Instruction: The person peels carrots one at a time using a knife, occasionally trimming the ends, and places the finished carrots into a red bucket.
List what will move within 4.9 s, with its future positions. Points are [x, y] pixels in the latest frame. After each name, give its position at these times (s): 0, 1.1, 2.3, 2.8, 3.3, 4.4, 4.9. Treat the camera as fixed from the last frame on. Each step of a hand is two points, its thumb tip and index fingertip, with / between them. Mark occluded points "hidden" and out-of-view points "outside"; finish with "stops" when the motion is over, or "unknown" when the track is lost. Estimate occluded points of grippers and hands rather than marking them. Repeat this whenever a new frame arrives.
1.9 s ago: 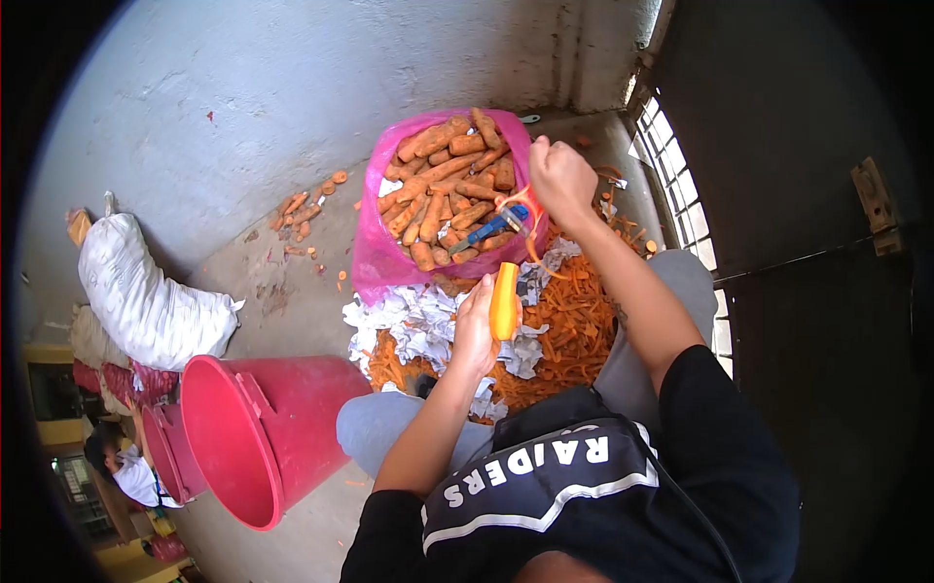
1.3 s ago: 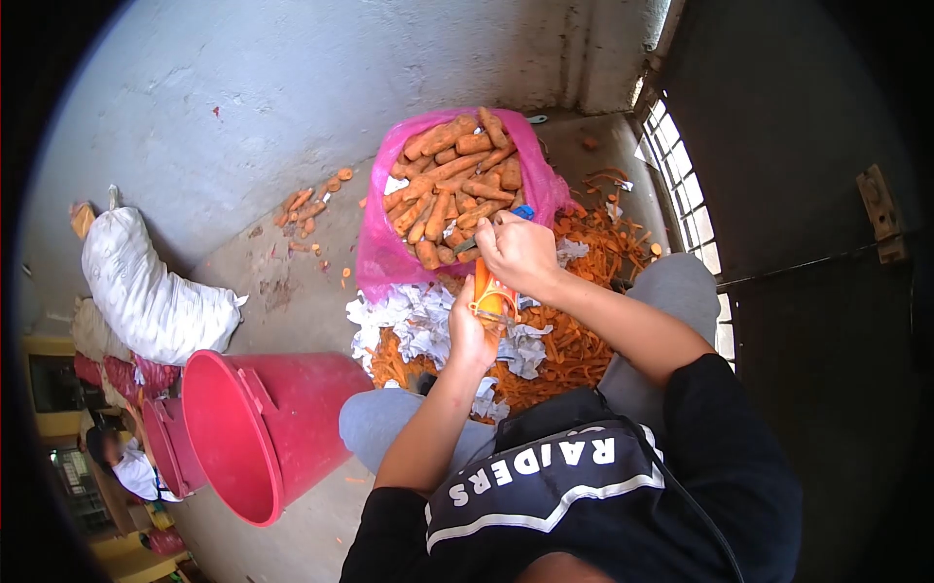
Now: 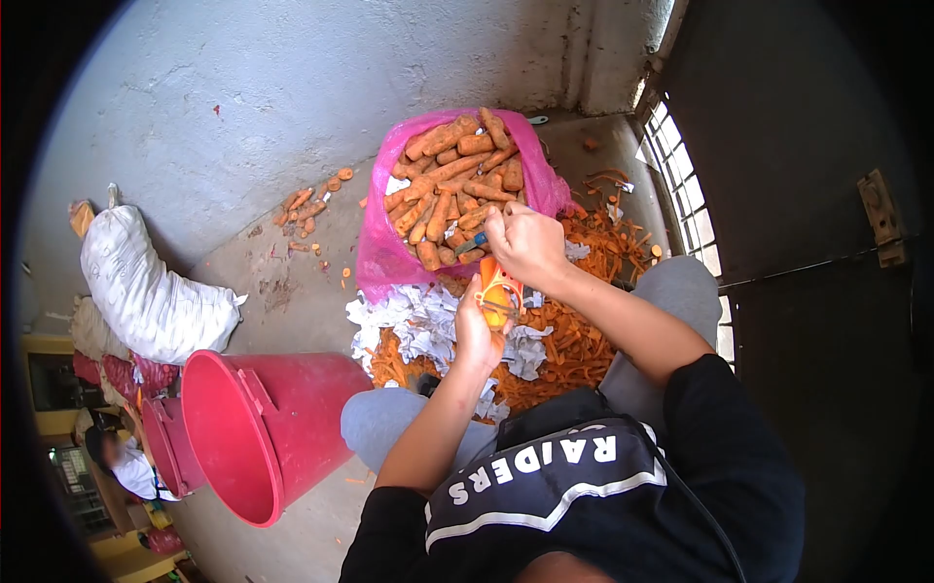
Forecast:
short peeled carrot: [493, 294] [491, 291] [500, 298] [487, 294] [513, 311] [498, 302] [488, 295]
orange Y-shaped peeler: [504, 287] [502, 296] [508, 258] [505, 285] [534, 204] [537, 207] [498, 299]
left hand: [473, 276]/[497, 273] [473, 270]/[495, 267] [476, 275]/[500, 270] [468, 271]/[492, 271] [494, 279]/[527, 283] [478, 274]/[510, 278] [467, 270]/[490, 266]
right hand: [490, 213]/[510, 238] [483, 225]/[502, 248] [500, 187]/[514, 214] [492, 215]/[509, 244] [547, 135]/[554, 163] [552, 136]/[554, 168] [482, 225]/[501, 250]

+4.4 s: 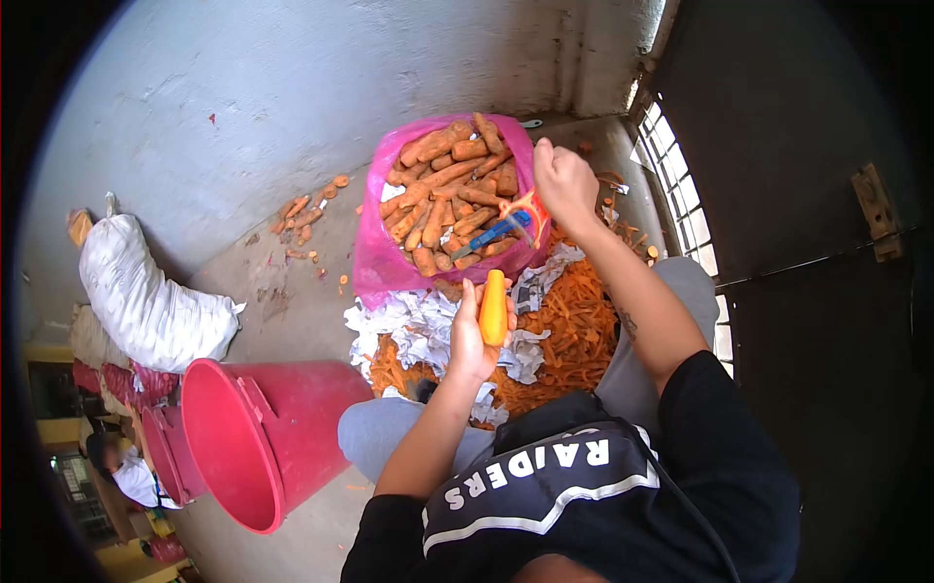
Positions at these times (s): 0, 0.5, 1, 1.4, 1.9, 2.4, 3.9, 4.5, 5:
short peeled carrot: [493, 308] [483, 300] [487, 304] [458, 275] [435, 258] [414, 263] [453, 358] [451, 363] [447, 367]
orange Y-shaped peeler: [530, 211] [493, 305] [527, 217] [519, 244] [511, 274] [516, 273] [582, 429] [576, 428] [588, 369]
blue-handled knife: [489, 235] [489, 235] [489, 235] [489, 235] [456, 227] [411, 235] outside outside [555, 444]
left hand: [473, 280]/[505, 283] [461, 276]/[484, 272] [467, 278]/[502, 278] [434, 265]/[440, 263] [415, 263]/[433, 246] [428, 264]/[427, 250] [480, 374]/[445, 342] [473, 375]/[438, 347] [472, 381]/[445, 353]
right hand: [543, 140]/[546, 172] [475, 231]/[495, 255] [534, 149]/[532, 188] [488, 192]/[495, 222] [496, 240]/[490, 228] [478, 241]/[493, 232] [529, 372]/[532, 374] [521, 373]/[522, 371] [552, 312]/[553, 339]

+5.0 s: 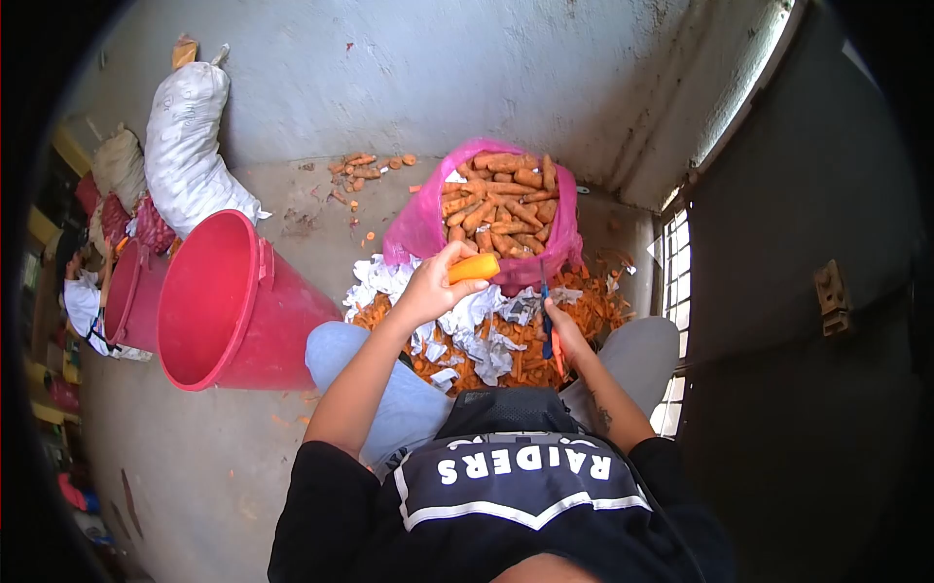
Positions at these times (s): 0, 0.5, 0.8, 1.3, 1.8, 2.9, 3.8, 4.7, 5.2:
short peeled carrot: [473, 270] [331, 268] [224, 282] hidden hidden hidden hidden hidden hidden
orange Y-shaped peeler: [559, 356] [550, 331] [535, 315] [545, 269] [565, 243] [569, 266] [550, 277] [563, 254] [564, 244]
blue-handled knife: [546, 315] [524, 303] [477, 286] [511, 231] [544, 211] [566, 214] [563, 227] [573, 210] [578, 196]
large thick carrot: [528, 178] [528, 178] [528, 178] [528, 178] [528, 178] [528, 178] [528, 178] [521, 179] [527, 207]
small white paper scrap: hidden hidden hidden hidden hidden hidden hidden [520, 163] [541, 194]
left hand: [486, 287]/[476, 261] [348, 269]/[325, 257] [232, 277]/[213, 282] [391, 205]/[381, 200] [496, 236]/[489, 229] [535, 248]/[544, 242] [533, 220]/[536, 215] [509, 181]/[512, 172] [513, 216]/[516, 172]
right hand: [549, 297]/[540, 320] [525, 280]/[518, 299] [479, 290]/[480, 308] [510, 237]/[505, 247] [553, 196]/[536, 218] [559, 226]/[557, 234] [551, 234]/[556, 242] [563, 210]/[557, 221] [558, 198]/[554, 205]

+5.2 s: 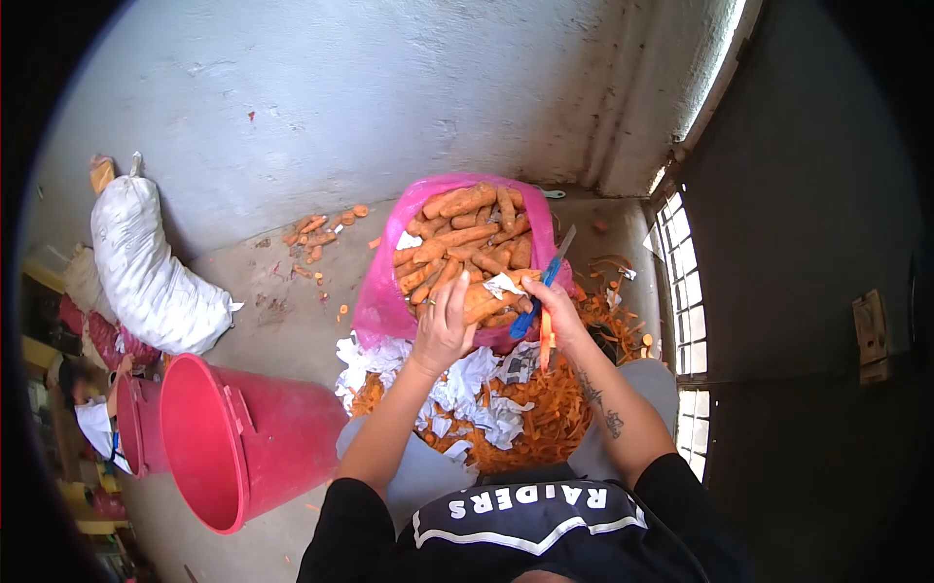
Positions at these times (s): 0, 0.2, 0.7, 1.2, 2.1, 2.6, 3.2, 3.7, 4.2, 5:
orange Y-shaped peeler: [546, 338] [543, 354] [507, 383] [515, 338] [522, 400] [516, 400] [525, 364] [500, 328] [496, 399] [509, 418]
blue-handled knife: [552, 273] [531, 289] [493, 317] [530, 281] [483, 336] [477, 333] [504, 310] [499, 272] [448, 340] [453, 361]
large thick carrot: [490, 296] [485, 320] [460, 313] [436, 321] [436, 331] [435, 332] [425, 335] [444, 337] [421, 331] [441, 333]
small white paper scrap: [502, 286] [493, 317] hidden hidden [525, 286] stops
left hand: [475, 317]/[461, 271] [492, 347]/[477, 320] [448, 341]/[439, 314] [430, 317]/[440, 320] [425, 354]/[417, 326] [423, 354]/[418, 325] [439, 365]/[427, 342] [427, 330]/[448, 333] [403, 328]/[428, 328] [422, 329]/[444, 332]
right hand: [526, 278]/[523, 285] [509, 300]/[509, 302] [469, 336]/[468, 336] [509, 288]/[526, 291] [483, 341]/[485, 354] [479, 340]/[486, 355] [502, 311]/[510, 331] [499, 279]/[513, 284] [454, 350]/[470, 351] [463, 372]/[478, 369]

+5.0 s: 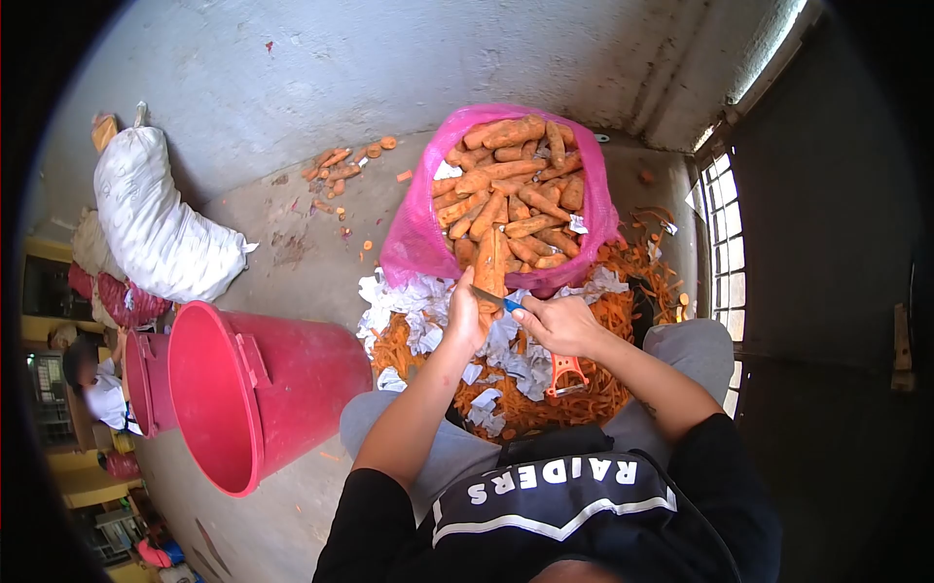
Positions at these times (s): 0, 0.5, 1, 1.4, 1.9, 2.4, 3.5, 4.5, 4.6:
orange Y-shaped peeler: [565, 372] [563, 384] [566, 416] [599, 384] [586, 431] [587, 425] [593, 413] [599, 425] [597, 425]
blue-handled knife: [505, 303] [512, 321] [518, 355] [584, 345] [534, 371] [529, 372] [541, 353] [532, 375] [531, 375]
large thick carrot: [490, 271] [492, 303] [494, 357] [500, 409] [504, 366] [508, 365] [518, 364] stops
left hand: [469, 266]/[495, 270] [471, 293]/[495, 298] [475, 347]/[501, 355] [484, 402]/[511, 411] [487, 357]/[511, 360] [491, 357]/[516, 361] [502, 360]/[526, 365] [495, 351]/[519, 353] [495, 351]/[522, 353]
right hand: [518, 317]/[532, 314] [520, 335]/[536, 329] [526, 371]/[541, 362] [587, 338]/[595, 346] [544, 389]/[559, 381] [541, 388]/[555, 375] [552, 367]/[565, 361] [546, 389]/[558, 378] [545, 390]/[557, 378]

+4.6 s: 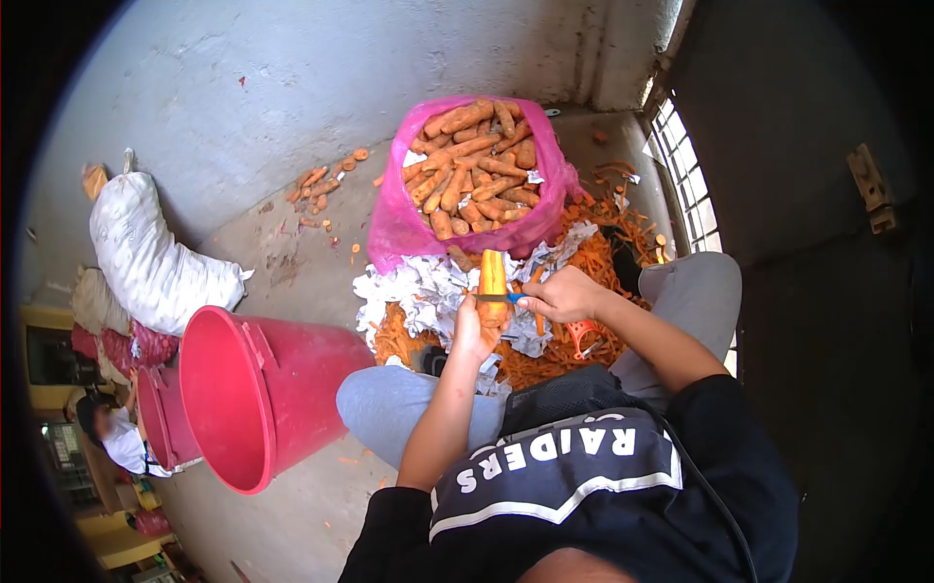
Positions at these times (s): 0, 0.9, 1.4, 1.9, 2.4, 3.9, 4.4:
orange Y-shaped peeler: [584, 335] [588, 324] [589, 338] [580, 334] [597, 305] [578, 283] [523, 220]
blue-handled knife: [509, 297] [514, 285] [512, 307] [506, 297] [555, 256] [550, 240] [492, 169]
large thick carrot: [492, 290] [492, 288] [492, 287] [487, 292] [489, 290] [478, 286] [475, 272]
left hand: [474, 286]/[499, 284] [477, 284]/[499, 285] [472, 284]/[497, 284] [470, 288]/[492, 288] [473, 285]/[495, 286] [460, 277]/[486, 281] [454, 266]/[481, 261]
right hand: [523, 306]/[535, 300] [530, 293]/[542, 287] [527, 313]/[541, 304] [521, 306]/[533, 296] [560, 254]/[569, 258] [552, 231]/[557, 249] [494, 174]/[512, 176]

